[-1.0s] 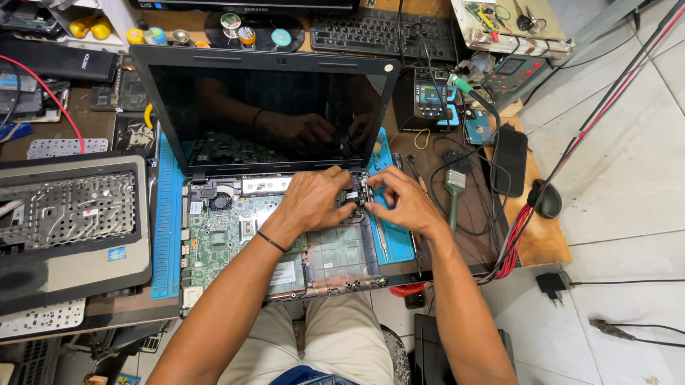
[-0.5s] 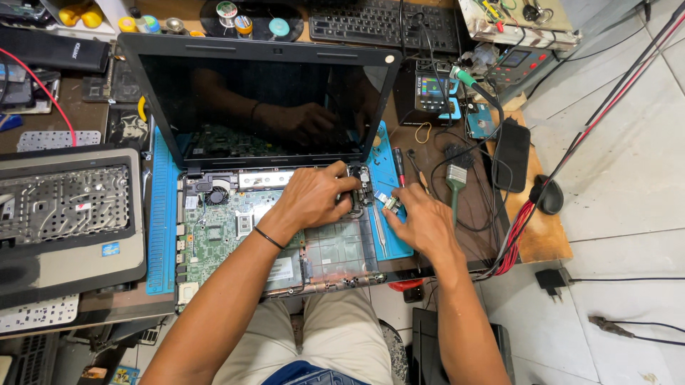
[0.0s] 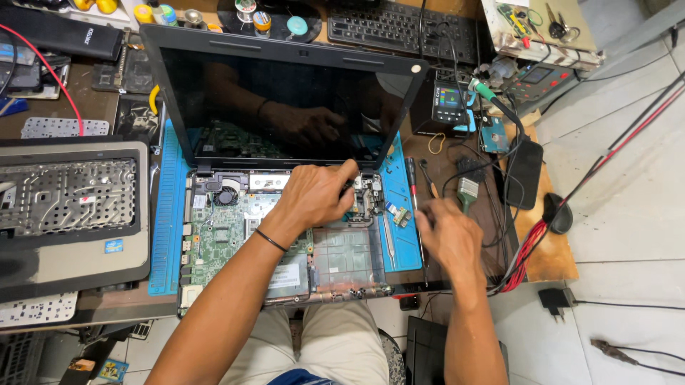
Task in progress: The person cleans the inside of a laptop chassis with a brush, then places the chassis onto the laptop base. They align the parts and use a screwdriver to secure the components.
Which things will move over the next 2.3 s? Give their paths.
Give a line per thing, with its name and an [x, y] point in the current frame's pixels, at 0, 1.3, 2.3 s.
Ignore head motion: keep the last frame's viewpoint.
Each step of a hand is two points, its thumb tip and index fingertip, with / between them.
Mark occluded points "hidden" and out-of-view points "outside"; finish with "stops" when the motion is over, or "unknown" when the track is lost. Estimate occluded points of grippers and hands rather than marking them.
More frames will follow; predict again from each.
silver tweezers: [389, 240] [411, 233] [418, 163]
left hand: [350, 200]/[348, 186] [351, 199]/[344, 194] [363, 206]/[368, 197]
right hand: [415, 225]/[424, 218] [408, 253]/[417, 254] [413, 165]/[413, 163]

